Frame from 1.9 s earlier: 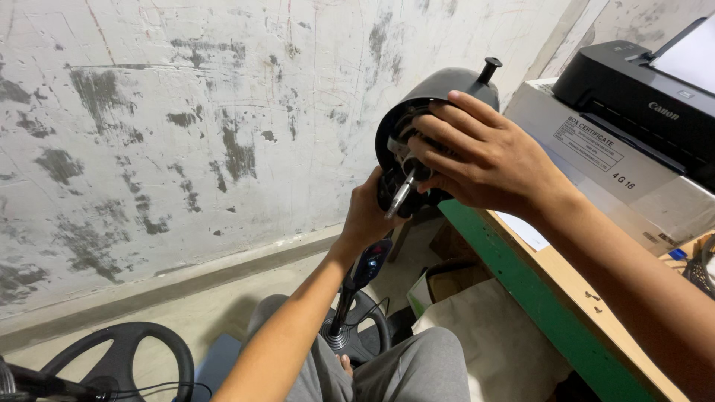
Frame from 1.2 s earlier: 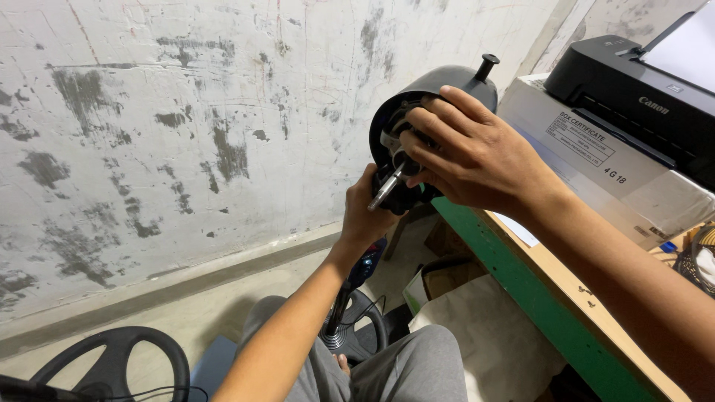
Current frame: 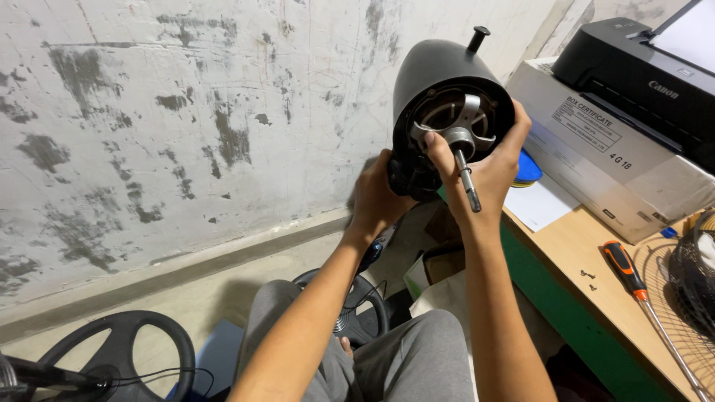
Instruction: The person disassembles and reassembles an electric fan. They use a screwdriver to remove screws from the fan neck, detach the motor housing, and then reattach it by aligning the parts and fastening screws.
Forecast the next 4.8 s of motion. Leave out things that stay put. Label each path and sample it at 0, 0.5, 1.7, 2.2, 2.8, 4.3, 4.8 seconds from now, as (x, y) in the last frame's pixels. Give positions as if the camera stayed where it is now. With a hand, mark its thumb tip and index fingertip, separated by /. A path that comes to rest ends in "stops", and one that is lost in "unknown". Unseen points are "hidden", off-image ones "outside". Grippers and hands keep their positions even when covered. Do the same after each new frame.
black pedestal fan with motor housing: (449, 112) (417, 108) (449, 109) stops
right hand: (431, 136)/(501, 100) (441, 151)/(470, 96) (403, 136)/(472, 142) (547, 108)/(541, 63) (516, 132)/(520, 106) (406, 133)/(472, 114) (401, 131)/(475, 125)

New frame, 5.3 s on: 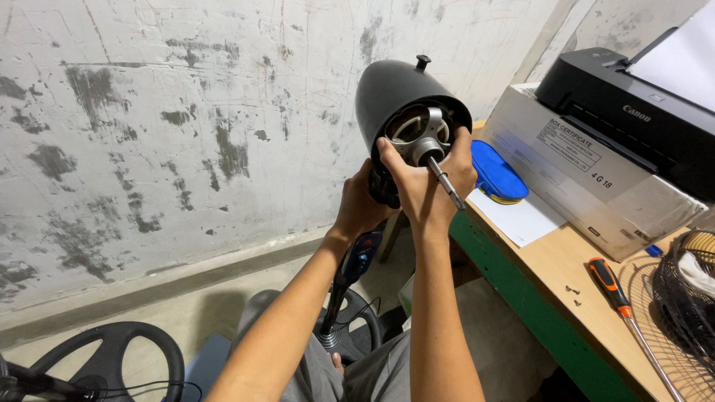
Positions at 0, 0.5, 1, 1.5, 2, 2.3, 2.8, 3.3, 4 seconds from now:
black pedestal fan with motor housing: (412, 118) (422, 134) stops
round black vented motor cover: hidden hidden outside outside outside outside outside outside (577, 312)
left hand: (406, 201)/(387, 167) (374, 233)/(368, 229) (459, 277)/(464, 238) (524, 303)/(523, 279) (495, 296)/(491, 314) (488, 304)/(489, 317) (490, 318)/(492, 329) (487, 320)/(489, 330) (530, 300)/(526, 277)
right hand: (383, 140)/(444, 126) (436, 210)/(462, 197) (511, 290)/(477, 261) (561, 342)/(506, 312) (571, 322)/(566, 324) (589, 308)/(592, 311) outside outside (493, 339)/(533, 304)

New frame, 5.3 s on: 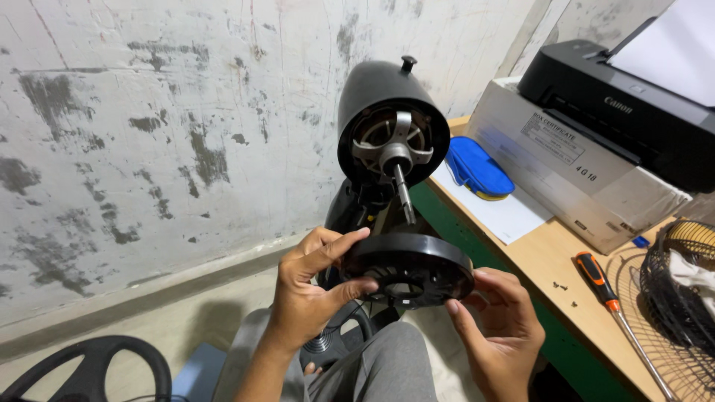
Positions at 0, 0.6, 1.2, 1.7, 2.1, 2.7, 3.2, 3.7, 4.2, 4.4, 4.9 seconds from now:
round black vented motor cover: (408, 271) (425, 202) (404, 150) (400, 146) (399, 145) (400, 138) (399, 142) (402, 149) stops
left hand: (376, 290)/(369, 236) (383, 212)/(361, 163) (378, 153)/(357, 115) (373, 151)/(353, 115) (372, 148)/(352, 117) (359, 132)/(349, 112) (360, 133)/(349, 106) (354, 146)/(358, 85) (352, 152)/(356, 91) (357, 154)/(356, 90) (368, 156)/(355, 93)
right hand: (449, 305)/(476, 274) (472, 222)/(494, 189) (444, 169)/(462, 144) (439, 168)/(456, 142) (436, 166)/(454, 140) (439, 159)/(452, 131) (440, 159)/(451, 129) (447, 160)/(420, 130) (455, 154)/(432, 129) (449, 165)/(426, 132) (451, 157)/(433, 136)

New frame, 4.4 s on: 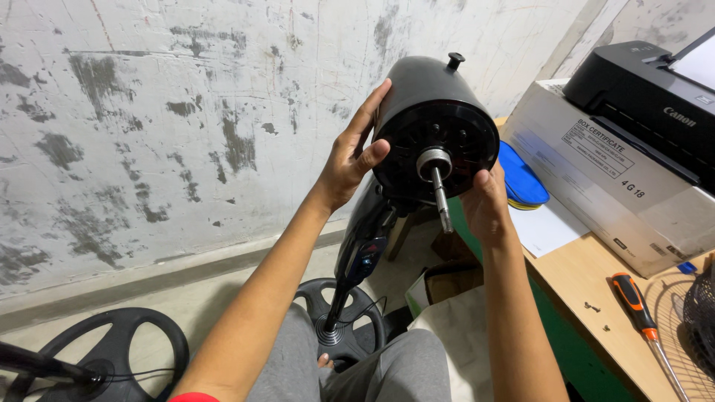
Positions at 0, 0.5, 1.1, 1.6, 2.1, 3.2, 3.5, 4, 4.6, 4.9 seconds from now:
left hand: (385, 155)/(389, 85) (397, 157)/(388, 88) (393, 176)/(376, 159) (393, 145)/(377, 111) (402, 144)/(394, 102) (405, 146)/(404, 95) (405, 220)/(384, 103) (415, 199)/(390, 110) (410, 144)/(388, 111) (406, 138)/(392, 105)
right hand: (485, 171)/(461, 133) (487, 163)/(468, 138) (446, 190)/(443, 192) (475, 178)/(496, 151) (482, 167)/(494, 133) (405, 215)/(501, 145) (426, 195)/(503, 122) (438, 188)/(502, 105) (469, 161)/(499, 107) (480, 156)/(495, 110)

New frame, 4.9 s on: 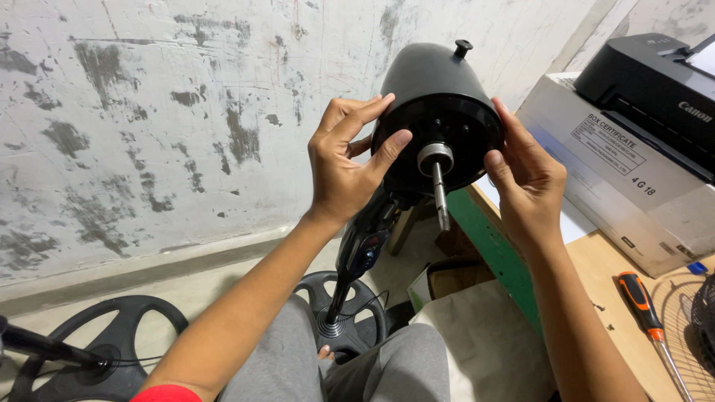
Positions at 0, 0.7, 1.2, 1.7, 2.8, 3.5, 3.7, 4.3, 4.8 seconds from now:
black pedestal fan with motor housing: (437, 103) (438, 118) (438, 118) (438, 118) (438, 118) (436, 94) (437, 94) (443, 91) (446, 94)
round black vented motor cover: (439, 147) (443, 142) (443, 142) (443, 142) (443, 142) (444, 130) (445, 130) (449, 129) (453, 133)
small metal screw: (610, 327) hidden hidden (617, 333) (487, 186) (425, 177) (425, 176) (426, 176) (476, 173)
left hand: (410, 132)/(397, 99) (380, 150)/(359, 114) (438, 258)/(439, 271) (486, 294)/(484, 302) (382, 170)/(369, 149) (427, 168)/(374, 107) (423, 161)/(367, 97) (423, 153)/(380, 98) (425, 153)/(382, 105)
right hand: (486, 151)/(502, 105) (510, 161)/(517, 129) (587, 270)/(576, 294) (611, 333)/(618, 331) (477, 188)/(485, 183) (440, 182)/(446, 172) (444, 181)/(452, 170) (444, 177)/(450, 166) (482, 173)/(491, 169)

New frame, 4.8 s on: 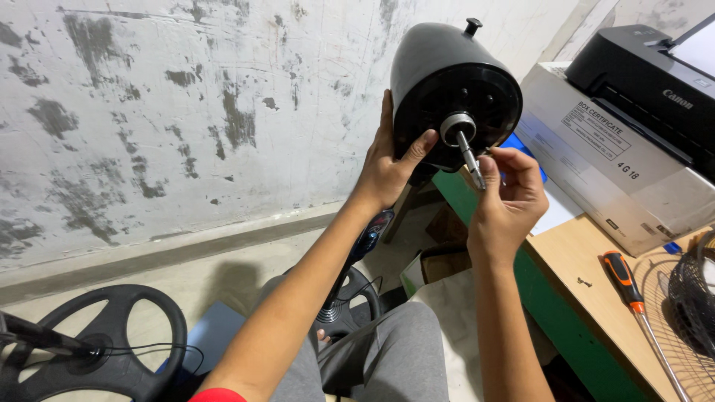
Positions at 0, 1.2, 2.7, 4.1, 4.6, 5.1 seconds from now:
round black vented motor cover: (458, 117) (454, 107) (445, 105) (448, 104) (444, 109) (443, 120)
small metal screw: (487, 152) (469, 153) (475, 146) (424, 164) (416, 163) (404, 158)
left hand: (432, 137)/(386, 92) (422, 95)/(394, 90) (424, 110)/(392, 73) (431, 153)/(458, 60) (427, 168)/(439, 73) (382, 165)/(372, 105)
right hand: (484, 157)/(493, 153) (467, 157)/(471, 153) (474, 153)/(484, 144) (426, 174)/(431, 166) (420, 170)/(423, 161) (405, 167)/(409, 157)

